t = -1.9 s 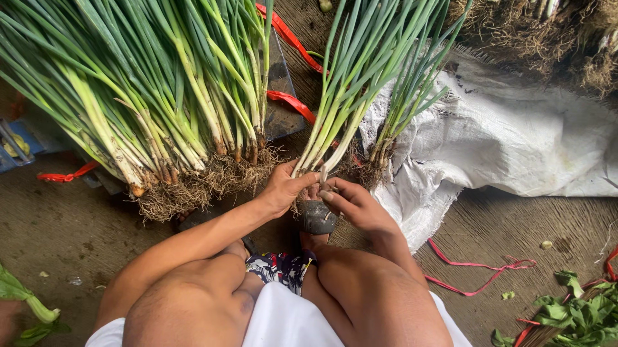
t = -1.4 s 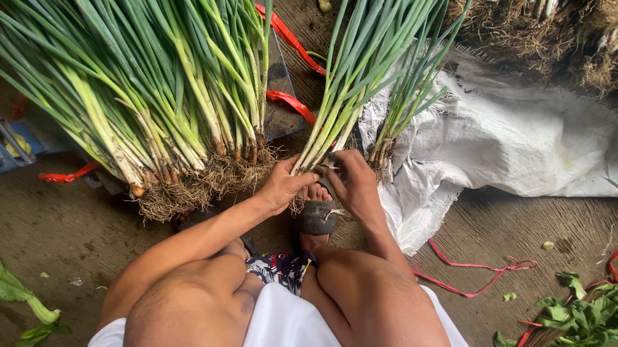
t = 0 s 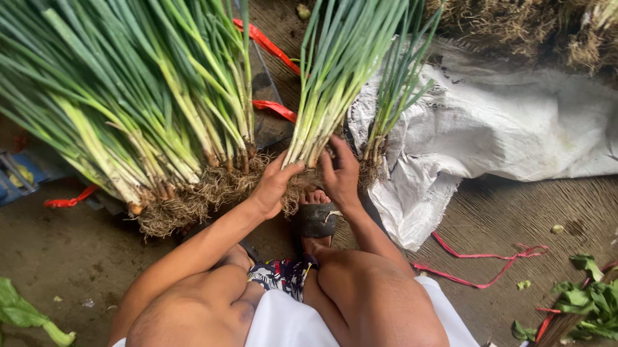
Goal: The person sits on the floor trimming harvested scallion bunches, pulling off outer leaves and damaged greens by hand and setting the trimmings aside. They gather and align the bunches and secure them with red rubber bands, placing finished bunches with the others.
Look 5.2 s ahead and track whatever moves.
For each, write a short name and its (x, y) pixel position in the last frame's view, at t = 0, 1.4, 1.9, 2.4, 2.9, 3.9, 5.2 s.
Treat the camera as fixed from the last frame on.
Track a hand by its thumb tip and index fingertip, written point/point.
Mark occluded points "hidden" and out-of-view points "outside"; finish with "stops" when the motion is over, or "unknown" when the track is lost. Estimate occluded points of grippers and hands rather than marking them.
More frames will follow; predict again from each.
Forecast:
bunch of scallions: (333, 82) (333, 86) (336, 92) (333, 92) (332, 88) (334, 88) (333, 97)
small clump of thin scallions: (394, 92) (382, 87) hidden hidden hidden (371, 97) (367, 106)
left hand: (301, 162)/(309, 145) (319, 175)/(323, 170) (320, 175)/(327, 170) (312, 164)/(322, 157) (312, 165)/(325, 165) (321, 175)/(326, 170) (325, 174)/(330, 170)
right hand: (323, 152)/(326, 136) (356, 165)/(362, 149) (339, 147)/(346, 130) (320, 195)/(319, 191) (327, 198)/(334, 189) (349, 166)/(349, 163) (329, 192)/(325, 196)

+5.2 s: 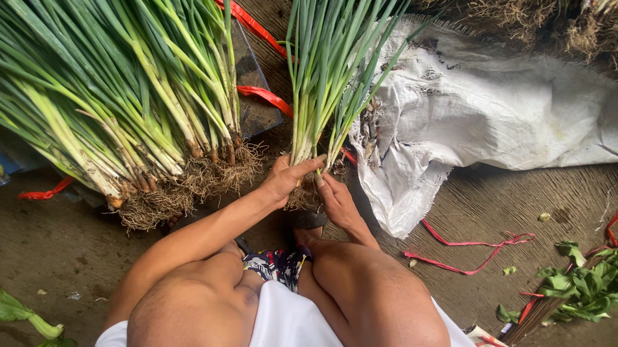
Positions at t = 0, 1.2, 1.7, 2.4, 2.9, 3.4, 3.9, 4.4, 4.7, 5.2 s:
bunch of scallions: (323, 82) (314, 87) (313, 81) (315, 85) (323, 89) (320, 79) (333, 69) (360, 54) outside (101, 7)
left hand: (315, 163)/(321, 158) (315, 155)/(318, 150) (313, 154)/(314, 150) (310, 162)/(309, 152) (316, 177)/(316, 162) (308, 163)/(314, 154) (315, 168)/(321, 157) (326, 195)/(320, 187) (272, 203)/(280, 180) (53, 114)/(29, 92)
right hand: (320, 181)/(316, 185) (337, 192)/(337, 192) (316, 184)/(316, 180) (340, 133)/(355, 130) (330, 135)/(332, 130) (318, 218)/(317, 218) (331, 173)/(321, 143) (309, 119)/(321, 110) (303, 57)/(317, 17) outside/(21, 68)

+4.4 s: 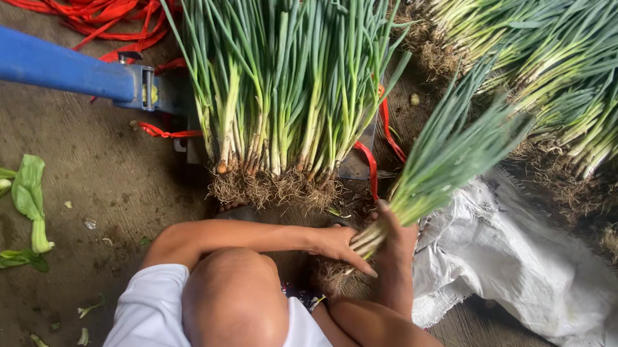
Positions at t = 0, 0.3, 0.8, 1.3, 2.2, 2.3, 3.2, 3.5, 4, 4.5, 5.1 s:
bunch of scallions: (435, 178) (504, 159) (290, 63) (244, 90) (203, 84) stops
single long scallion: hidden (431, 118) (431, 118) (431, 118) (516, 146) (558, 125) hidden hidden hidden hidden hidden
bunch of scallions: hidden hidden hidden hidden (520, 55) (520, 55) (508, 32) (537, 118) (440, 181) (439, 190) (442, 187)
left hand: (365, 273)/(359, 263) (333, 256)/(340, 240) (219, 107)/(208, 84) (242, 139)/(214, 104) (235, 142)/(203, 111) (235, 141)/(203, 112) (236, 141)/(208, 111) (234, 140)/(206, 110) (235, 147)/(194, 113) (268, 168)/(240, 132) (355, 234)/(362, 229)
right hand: (382, 205)/(391, 203) (438, 173)/(455, 154) (221, 90)/(242, 79) (244, 132)/(271, 97) (469, 177)/(465, 171) (513, 137)/(508, 131) (468, 46)/(455, 48) (480, 162)/(475, 151) (440, 261)/(438, 259) (430, 260)/(429, 256) (401, 257)/(398, 246)

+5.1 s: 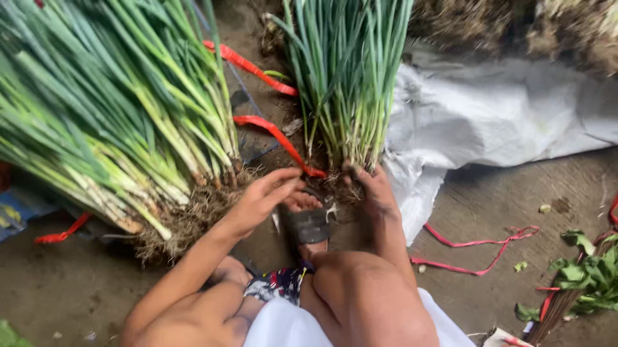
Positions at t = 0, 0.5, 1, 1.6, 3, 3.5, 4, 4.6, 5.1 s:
bunch of scallions: (350, 82) (343, 74) (345, 80) (344, 97) (298, 103) (291, 104) (294, 101) stops
left hand: (289, 186)/(299, 174) (322, 179)/(323, 167) (314, 182)/(313, 167) (314, 198)/(320, 188) (309, 178)/(313, 171) (303, 177)/(312, 170) (310, 176)/(313, 170) stops
right hand: (356, 171)/(350, 162) (350, 147)/(347, 138) (320, 148)/(325, 141) (433, 115)/(422, 111) (324, 165)/(317, 164) (349, 130)/(349, 129) (314, 177)/(316, 174) (321, 129)/(325, 124) (313, 165)/(315, 161)

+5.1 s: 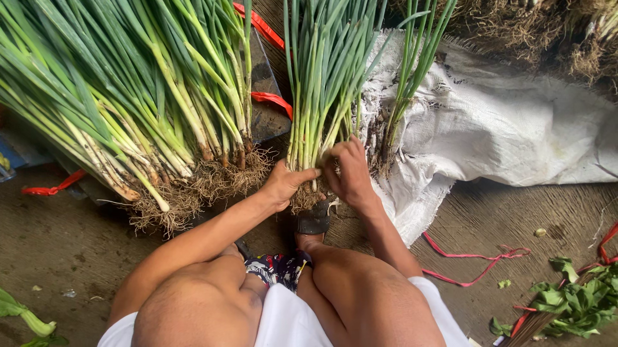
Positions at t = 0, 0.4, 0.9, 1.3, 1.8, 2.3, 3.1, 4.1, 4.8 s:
small bunch of thin scallions: (408, 82) (408, 82) (408, 82) (408, 82) (412, 92) (408, 87) (353, 89) (369, 90) (143, 50)
left hand: (318, 173)/(319, 161) (318, 172)/(321, 162) (316, 178)/(318, 165) (308, 175)/(316, 169) (308, 175)/(323, 164) (310, 173)/(323, 164) (320, 177)/(323, 164) (314, 179)/(319, 166) (330, 166)/(335, 151)
right hand: (324, 160)/(328, 156) (351, 224)/(353, 216) (324, 163)/(329, 143) (323, 169)/(321, 168) (378, 152)/(393, 148) (374, 145)/(383, 137) (331, 175)/(339, 153) (345, 149)/(338, 147) (348, 217)/(342, 228)

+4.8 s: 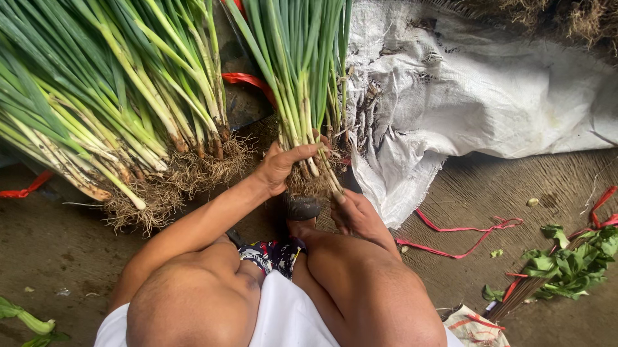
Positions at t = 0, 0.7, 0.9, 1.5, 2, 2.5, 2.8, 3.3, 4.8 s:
bunch of scallions: (297, 77) (287, 59) (289, 46) (291, 24) outside (21, 54) (47, 50) (22, 57) (30, 70)
small bunch of thin scallions: (338, 72) (338, 72) (338, 72) (338, 72) (338, 72) (338, 72) (338, 72) (338, 72) (304, 16)
left hand: (314, 147)/(320, 130) (311, 140)/(319, 130) (310, 147)/(319, 134) (292, 203)/(306, 158) outside (100, 116)/(78, 60) (150, 92)/(143, 84) (141, 116)/(143, 115) (243, 170)/(243, 148)
right hand: (337, 198)/(332, 210) (328, 157)/(324, 148) (331, 153)/(327, 147) (304, 121)/(312, 104) (137, 107)/(142, 84) (107, 95)/(107, 57) (185, 179)/(176, 162) (197, 230)/(198, 222) (307, 99)/(318, 88)

